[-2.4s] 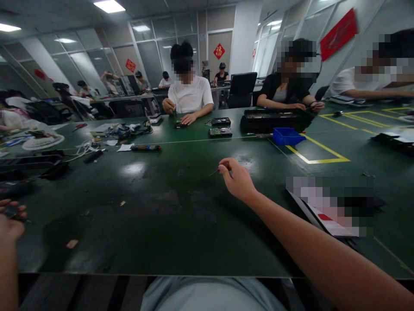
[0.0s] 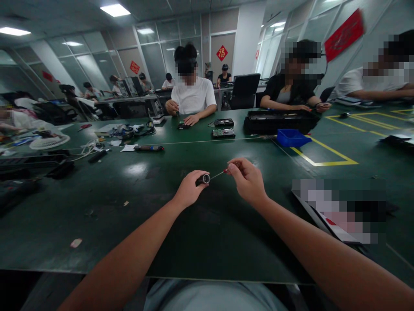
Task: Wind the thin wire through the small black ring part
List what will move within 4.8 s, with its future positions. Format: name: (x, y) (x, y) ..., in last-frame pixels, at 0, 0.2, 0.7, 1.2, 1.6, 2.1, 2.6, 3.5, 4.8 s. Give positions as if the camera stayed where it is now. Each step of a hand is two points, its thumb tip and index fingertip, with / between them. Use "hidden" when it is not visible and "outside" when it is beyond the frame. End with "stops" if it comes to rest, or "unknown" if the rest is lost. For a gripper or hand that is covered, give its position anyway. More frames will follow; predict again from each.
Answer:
right hand: (229, 165)/(227, 166) (228, 166)/(225, 165) (225, 167)/(226, 171) (221, 172)/(230, 178) (220, 174)/(226, 176) (220, 175)/(220, 172) (223, 172)/(217, 171) (223, 173)/(218, 172) (227, 164)/(226, 167)

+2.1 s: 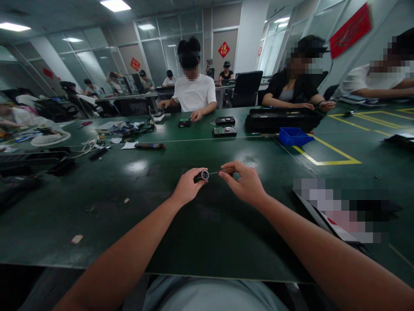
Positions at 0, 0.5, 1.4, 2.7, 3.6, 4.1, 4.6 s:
right hand: (220, 174)/(221, 170) (223, 170)/(217, 169) (223, 171)/(218, 170) (228, 162)/(226, 166) (222, 173)/(221, 171) (225, 168)/(220, 168) (228, 161)/(225, 164)

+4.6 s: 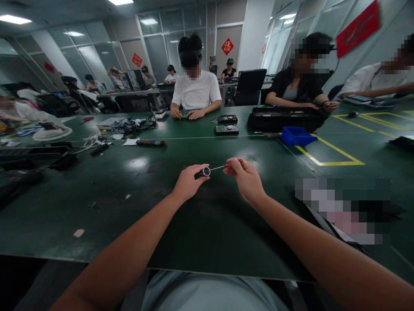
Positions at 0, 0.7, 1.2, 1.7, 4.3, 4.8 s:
thin metal pick with red handle: (223, 167) (224, 168) (225, 170) (226, 169) (222, 175) (222, 175)
right hand: (231, 159)/(227, 162) (233, 159)/(230, 162) (231, 163)/(229, 165) (231, 162)/(229, 164) (225, 166)/(223, 169) (225, 167)/(223, 171)

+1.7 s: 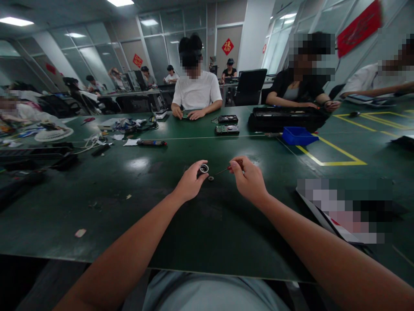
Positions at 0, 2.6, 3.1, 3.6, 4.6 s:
black cylindrical part with silver ring end: (203, 168) hidden hidden (77, 172) (205, 179)
right hand: (232, 162)/(230, 164) (226, 166)/(224, 169) stops

